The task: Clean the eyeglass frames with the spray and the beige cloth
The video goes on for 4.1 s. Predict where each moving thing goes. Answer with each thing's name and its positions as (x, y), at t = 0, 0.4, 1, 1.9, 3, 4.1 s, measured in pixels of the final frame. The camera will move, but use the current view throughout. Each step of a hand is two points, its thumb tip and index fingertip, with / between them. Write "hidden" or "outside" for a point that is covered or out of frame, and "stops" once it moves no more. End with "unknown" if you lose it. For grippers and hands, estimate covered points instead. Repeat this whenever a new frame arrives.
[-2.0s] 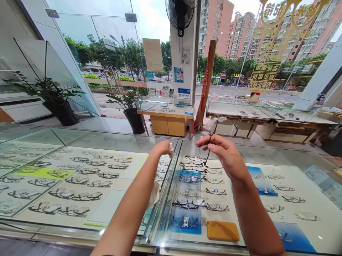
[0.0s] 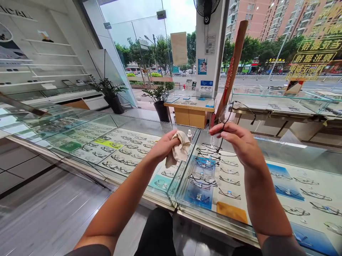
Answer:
beige cleaning cloth: (179, 148) (211, 128) (205, 127) (207, 120) (210, 120) (208, 123)
thin black round eyeglasses: (227, 125) (239, 123) (231, 123) (221, 127) (222, 131) (220, 125)
left hand: (184, 141)/(182, 138) (209, 126)/(213, 129) (212, 123)/(207, 129) (216, 117)/(211, 121) (218, 118)/(217, 120) (218, 122)/(216, 127)
right hand: (220, 133)/(212, 132) (233, 131)/(224, 129) (226, 129)/(219, 128) (217, 129)/(213, 135) (218, 129)/(215, 137) (215, 131)/(212, 141)

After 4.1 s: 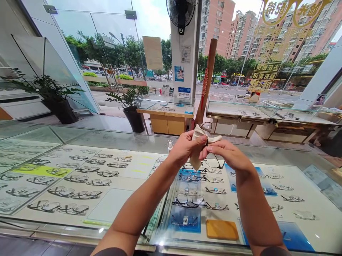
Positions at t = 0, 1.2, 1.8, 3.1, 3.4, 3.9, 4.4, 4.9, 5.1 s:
left hand: (208, 137)/(205, 141) (211, 139)/(207, 136) (203, 136)/(204, 136) (206, 142)/(206, 139) (205, 134)/(203, 137) (210, 142)/(208, 133) (208, 137)/(208, 132) (210, 139)/(207, 139) (202, 129)/(201, 142)
right hand: (205, 148)/(203, 160) (207, 145)/(205, 156) (208, 145)/(203, 151) (210, 145)/(207, 153) (207, 148)/(204, 157) (210, 143)/(206, 151) (209, 142)/(205, 152) (206, 146)/(207, 158) (206, 144)/(206, 156)

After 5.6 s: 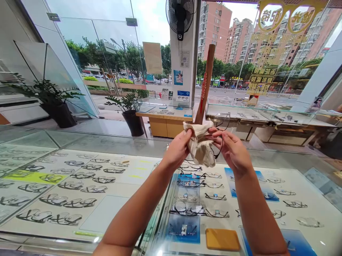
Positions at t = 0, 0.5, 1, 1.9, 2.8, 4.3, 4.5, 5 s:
beige cleaning cloth: (200, 143) (204, 147) (207, 154) (204, 148) (204, 148) (203, 147) (205, 151) (201, 147)
thin black round eyeglasses: (219, 135) (217, 134) (216, 131) (215, 131) (215, 131) (210, 136) (213, 134) (213, 135)
left hand: (194, 129)/(200, 129) (197, 136)/(209, 139) (213, 144)/(213, 140) (212, 147)/(210, 141) (214, 147)/(213, 143) (203, 138)/(209, 139) (212, 146)/(215, 139) (202, 136)/(207, 136)
right hand: (222, 133)/(214, 136) (219, 131)/(209, 134) (213, 135)/(205, 138) (213, 135)/(205, 138) (214, 136)/(205, 141) (208, 139)/(201, 137) (214, 135)/(207, 134) (214, 135)/(207, 133)

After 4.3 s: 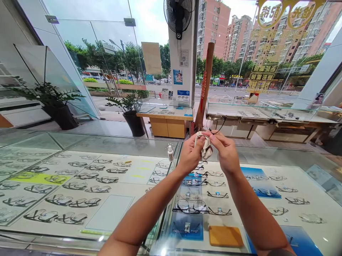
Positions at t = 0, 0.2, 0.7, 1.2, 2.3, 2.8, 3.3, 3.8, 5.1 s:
beige cleaning cloth: (205, 145) (207, 149) (203, 146) (189, 145) (182, 137) (176, 134) (179, 135) (179, 135) (176, 134)
thin black round eyeglasses: (212, 134) (215, 132) (215, 133) (217, 133) (204, 134) (200, 127) (206, 126) (207, 126) (203, 126)
left hand: (205, 136)/(210, 137) (214, 144)/(216, 137) (203, 135)/(209, 135) (189, 132)/(188, 138) (204, 141)/(191, 123) (197, 132)/(180, 121) (199, 133)/(184, 121) (199, 133)/(186, 120) (197, 133)/(182, 118)
right hand: (210, 137)/(202, 135) (215, 133)/(208, 133) (215, 133)/(209, 131) (221, 131)/(214, 137) (218, 138)/(213, 136) (215, 137)/(225, 122) (220, 134)/(228, 118) (219, 135)/(229, 118) (215, 136)/(223, 121)

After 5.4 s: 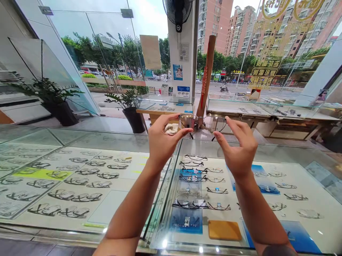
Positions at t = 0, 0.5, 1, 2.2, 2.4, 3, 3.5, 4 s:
beige cleaning cloth: (172, 129) (171, 130) (170, 129) (175, 129) (176, 131) (181, 130) (187, 135) (188, 137)
thin black round eyeglasses: (203, 123) (200, 122) (200, 122) (204, 122) (204, 122) (210, 125) (209, 133) (209, 135)
left hand: (193, 129)/(180, 116) (193, 128)/(179, 114) (189, 125)/(176, 112) (195, 127)/(182, 113) (194, 128)/(180, 114) (201, 132)/(190, 116) (204, 139)/(197, 120) (207, 143)/(200, 122)
right hand: (215, 133)/(223, 117) (217, 132)/(223, 116) (214, 133)/(221, 117) (224, 129)/(226, 115) (229, 127)/(229, 116) (235, 124)/(233, 124) (218, 132)/(216, 130) (214, 134)/(212, 136)

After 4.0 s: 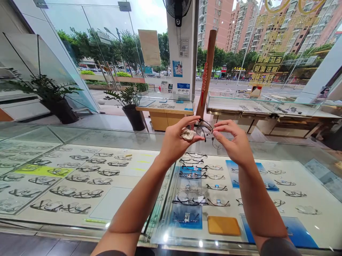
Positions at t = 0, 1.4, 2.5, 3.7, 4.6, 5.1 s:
beige cleaning cloth: (188, 134) (188, 209) hidden hidden (179, 173) (183, 173)
thin black round eyeglasses: (209, 132) (206, 211) (195, 187) (191, 189) stops
dark-framed eyeglasses: (192, 161) (192, 161) (192, 161) (199, 163) (198, 155) (198, 155)
left hand: (207, 141)/(200, 119) (207, 210)/(201, 208) (191, 187)/(192, 183) (193, 175)/(195, 171) (199, 160)/(196, 158) (196, 160)/(195, 159)
right hand: (214, 132)/(212, 133) (213, 228)/(208, 213) (239, 206)/(237, 202) (243, 207)/(246, 225) (246, 203)/(248, 224) (208, 165)/(209, 171)

